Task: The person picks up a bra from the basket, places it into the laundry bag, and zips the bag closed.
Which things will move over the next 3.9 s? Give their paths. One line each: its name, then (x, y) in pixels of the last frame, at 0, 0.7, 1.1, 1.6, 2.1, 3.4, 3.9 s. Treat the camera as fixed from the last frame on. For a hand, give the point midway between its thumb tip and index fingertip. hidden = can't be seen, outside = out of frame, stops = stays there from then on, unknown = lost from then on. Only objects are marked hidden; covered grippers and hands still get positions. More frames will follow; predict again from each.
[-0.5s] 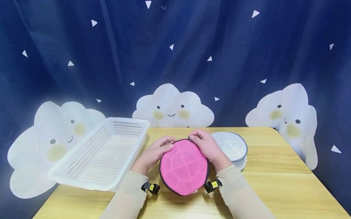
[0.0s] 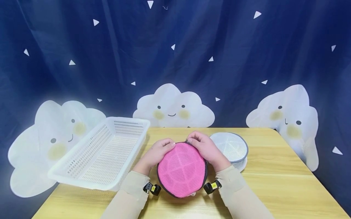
pink mesh laundry bag: (182, 170) (180, 165) (178, 160) (180, 156) (185, 164) (176, 159) (183, 160)
left hand: (174, 147) (170, 142) (165, 138) (165, 137) (175, 147) (164, 138) (171, 137)
right hand: (187, 140) (188, 139) (191, 135) (195, 133) (192, 135) (191, 136) (195, 134)

